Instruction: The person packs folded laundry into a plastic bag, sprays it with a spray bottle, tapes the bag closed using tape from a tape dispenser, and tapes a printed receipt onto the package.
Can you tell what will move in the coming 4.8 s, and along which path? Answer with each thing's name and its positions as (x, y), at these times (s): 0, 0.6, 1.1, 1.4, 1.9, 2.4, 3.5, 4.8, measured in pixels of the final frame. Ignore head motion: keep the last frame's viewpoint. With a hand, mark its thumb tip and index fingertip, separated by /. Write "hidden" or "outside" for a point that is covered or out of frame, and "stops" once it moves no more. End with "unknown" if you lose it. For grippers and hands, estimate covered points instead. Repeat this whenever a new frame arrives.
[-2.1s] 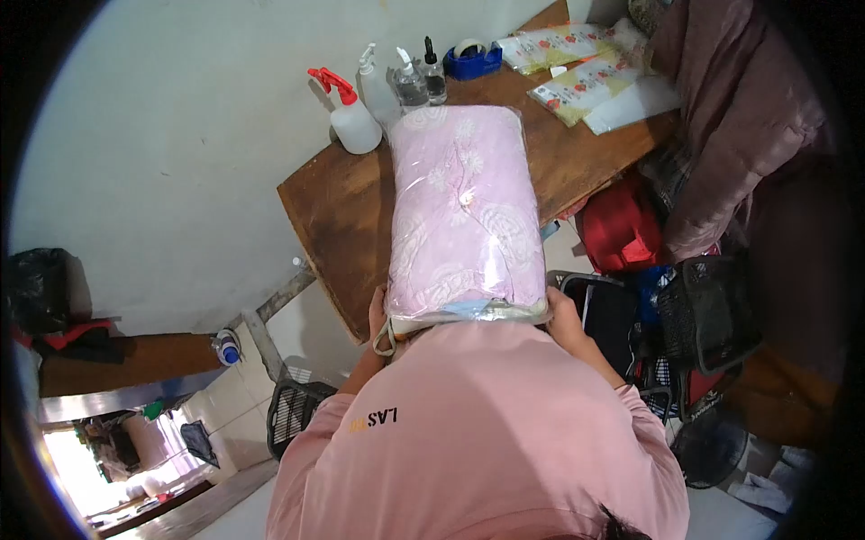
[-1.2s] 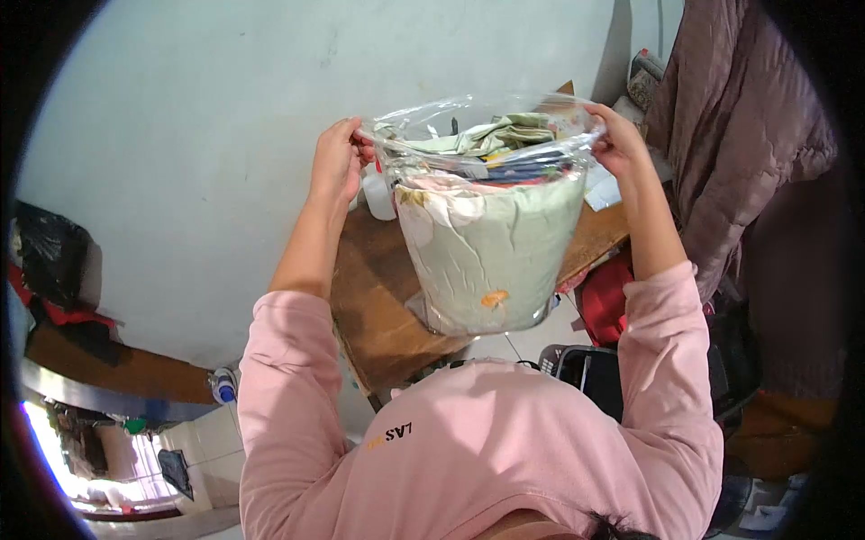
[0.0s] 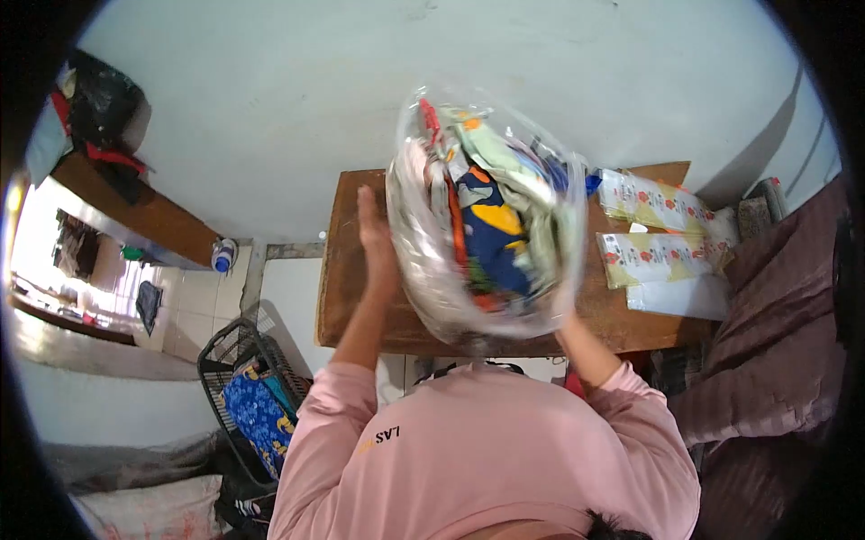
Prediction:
clear plastic bag of folded laundry: (487, 223) (395, 234) (356, 222) (349, 216) (282, 225) (381, 222) (303, 218) (279, 244)
white spray bottle with red trigger: (430, 119) (430, 119) (430, 119) (430, 119) (430, 119) (430, 119) (508, 140) (470, 241)
left hand: (372, 216)/(390, 193) (271, 245)/(289, 218) (237, 152)/(277, 147) (257, 135)/(255, 124) (201, 255)/(207, 242) (268, 218)/(291, 201) (263, 308)/(222, 259) (274, 307)/(273, 295)
right hand: (574, 249)/(550, 238) (505, 170)/(468, 181) (483, 57)/(459, 70) (440, 78)/(444, 74) (463, 179)/(475, 170) (476, 210)/(468, 196) (503, 119)/(506, 86) (401, 207)/(432, 203)

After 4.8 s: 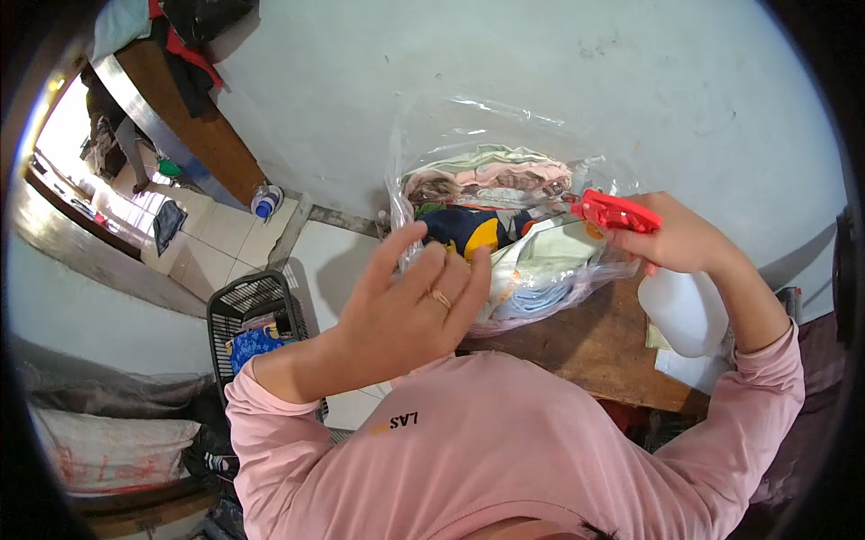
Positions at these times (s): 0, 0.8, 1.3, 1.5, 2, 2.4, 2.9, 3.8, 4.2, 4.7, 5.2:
clear plastic bag of folded laundry: (497, 227) (540, 229) (488, 231) (490, 233) (500, 223) (519, 222) (526, 245) (533, 238) (519, 248) (515, 256) (495, 235)
white spray bottle with red trigger: (672, 290) (685, 292) (650, 199) (579, 162) (568, 150) stops
left hand: (459, 290)/(472, 277) (512, 325)/(506, 309) (350, 154)/(359, 151) (395, 158)/(407, 163) (410, 74)/(422, 96) (432, 81)/(410, 77) (416, 298)/(414, 260) (427, 48)/(406, 47) (388, 220)/(354, 225) (410, 258)/(416, 237) (419, 341)/(434, 329)
right hand: (611, 239)/(619, 242) (635, 240)/(637, 247) (658, 142)/(648, 129) (568, 154)/(574, 141) (573, 154)/(574, 138) (574, 131)/(577, 120) (657, 231)/(648, 202) (634, 91)/(619, 76) (646, 186)/(641, 179) (564, 185)/(541, 165) (484, 296)/(473, 292)

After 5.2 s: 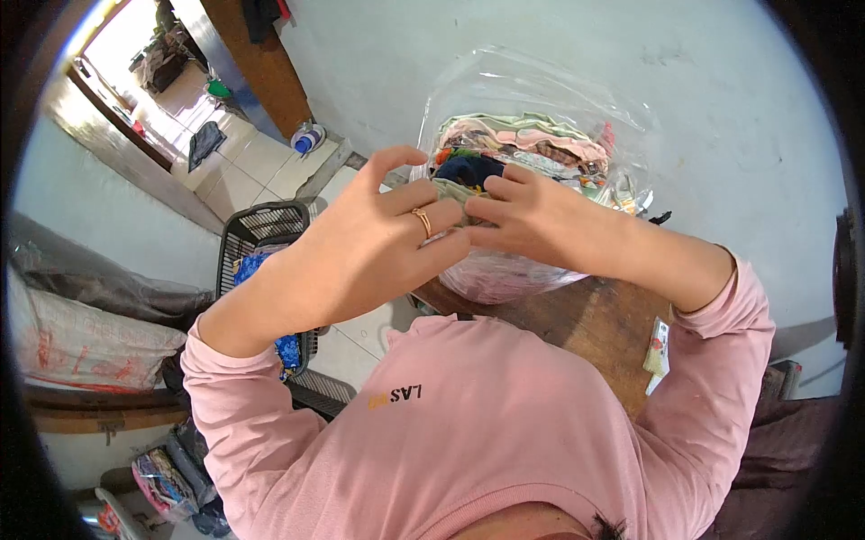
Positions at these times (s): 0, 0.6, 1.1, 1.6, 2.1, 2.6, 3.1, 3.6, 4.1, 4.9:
clear plastic bag of folded laundry: (524, 175) (521, 197) (522, 196) (551, 199) (548, 191) (586, 182) (592, 191) (580, 204) (531, 201) (564, 183)
white spray bottle with red trigger: (607, 138) (607, 138) (607, 138) (607, 138) (607, 138) (607, 138) (610, 153) (738, 180) (709, 282) (718, 234)
left hand: (426, 256)/(444, 245) (490, 127)/(467, 120) (492, 125)/(462, 118) (445, 93)/(413, 88) (465, 18)/(449, 7) (524, 176)/(517, 158) (518, 302)/(551, 258) (531, 309)/(545, 303) (524, 319)/(535, 309) (546, 291)/(560, 284)
right hand: (500, 240)/(491, 231) (583, 126)/(586, 140) (577, 242)/(574, 176) (611, 169)/(614, 127) (641, 102)/(639, 95) (601, 191)/(612, 175) (591, 161)/(603, 144) (729, 100)/(709, 108) (598, 260)/(611, 248) (639, 170)/(655, 183)

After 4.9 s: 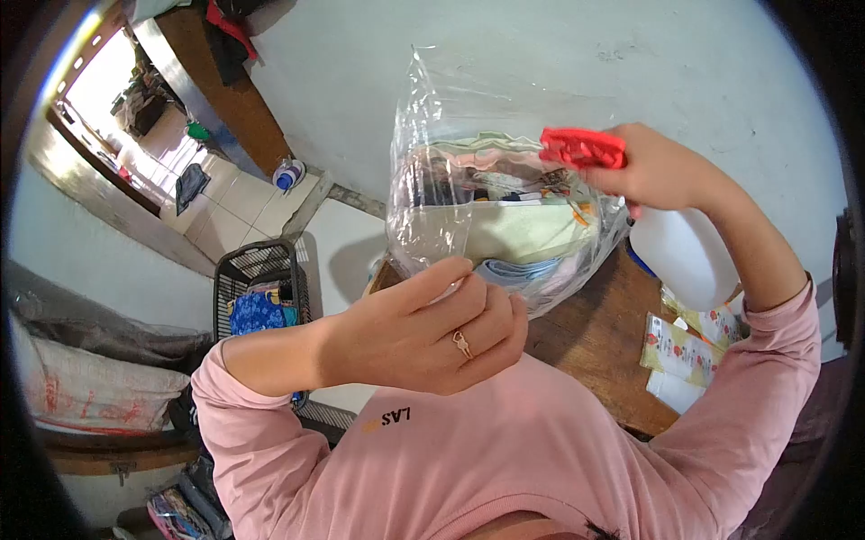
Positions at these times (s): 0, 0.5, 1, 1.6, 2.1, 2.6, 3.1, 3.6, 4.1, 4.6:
clear plastic bag of folded laundry: (500, 209) (533, 211) (523, 189) (520, 197) (515, 215) (507, 222) (481, 212) (494, 203) (497, 206) (489, 201)
white spray bottle with red trigger: (669, 236) (697, 182) (557, 149) (560, 156) (568, 152) (578, 146) stops
left hand: (494, 317)/(505, 309) (462, 222)/(445, 191) (367, 219)/(333, 186) (335, 106)/(335, 78) (383, 122)/(401, 72) (412, 244)/(448, 183) (399, 139)/(369, 136) (492, 234)/(500, 182) (508, 218)/(499, 169) (508, 222)/(498, 170)
right hand: (588, 178)/(609, 187) (721, 108)/(706, 98) (542, 146)/(558, 131) (542, 160)/(574, 138) (584, 135)/(581, 113) (623, 208)/(611, 177) (542, 268)/(529, 215) (499, 256)/(505, 181) (541, 194)/(545, 138) (441, 18)/outside

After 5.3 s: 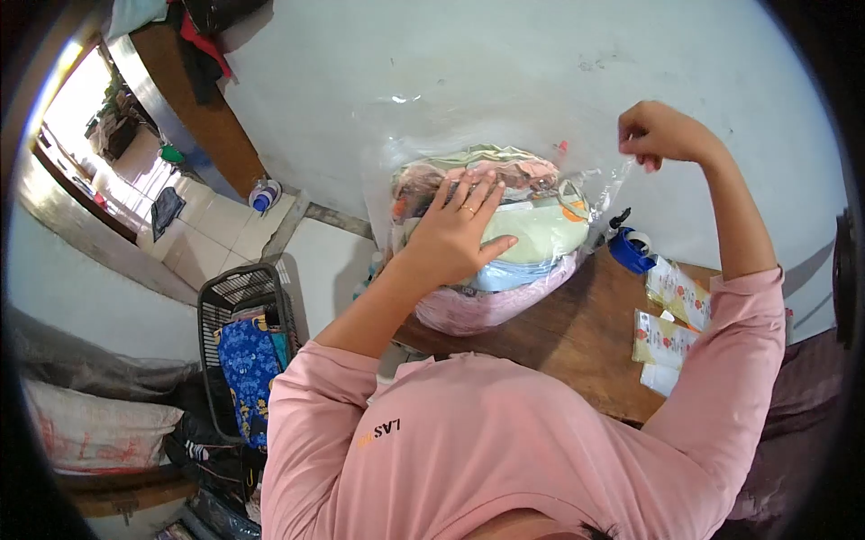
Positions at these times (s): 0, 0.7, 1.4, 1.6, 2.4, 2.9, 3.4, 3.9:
clear plastic bag of folded laundry: (493, 232) (489, 234) (490, 244) (495, 242) (488, 249) (489, 245) stops
left hand: (509, 241)/(497, 186) (507, 233)/(483, 176) (504, 142)/(500, 133) (503, 237)/(517, 209) (493, 297)/(513, 265) (474, 283)/(497, 269) (471, 282)/(493, 274) (418, 264)/(410, 219)
right hand: (625, 156)/(628, 145) (517, 251)/(517, 182) (517, 249)/(516, 185) (519, 249)/(518, 189) (537, 260)/(537, 207) (563, 284)/(558, 249) (545, 307)/(544, 254) (545, 302)/(548, 259)

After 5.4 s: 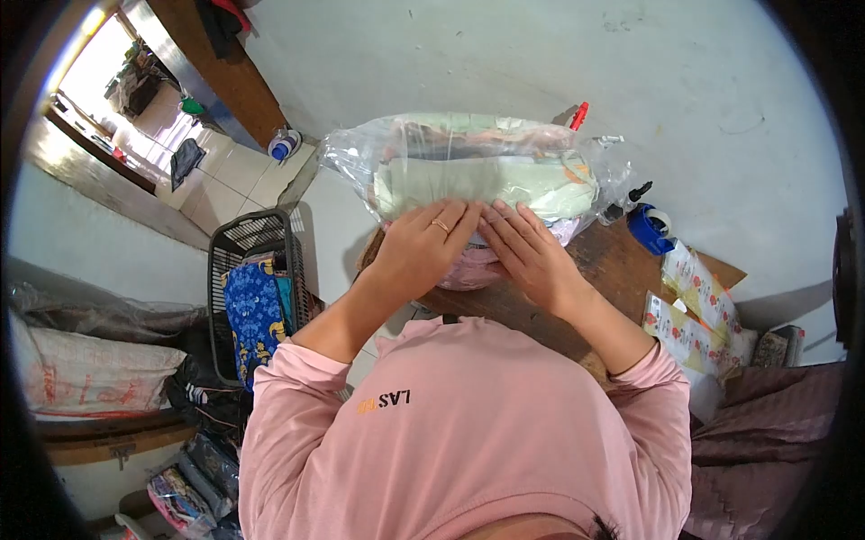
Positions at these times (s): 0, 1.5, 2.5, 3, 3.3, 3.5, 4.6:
clear plastic bag of folded laundry: (480, 186) (475, 189) (471, 166) (471, 158) (471, 157) (470, 160) (475, 166)
left hand: (455, 237)/(474, 204) (345, 171)/(320, 133) (327, 94)/(328, 60) (307, 80)/(299, 72) (306, 82)/(295, 72) (311, 89)/(303, 81) (312, 111)/(311, 94)
right hand: (502, 265)/(485, 222) (529, 262)/(529, 217) (645, 127)/(643, 113) (651, 133)/(650, 121) (654, 138)/(656, 129) (657, 135)/(660, 128) (651, 151)/(651, 137)

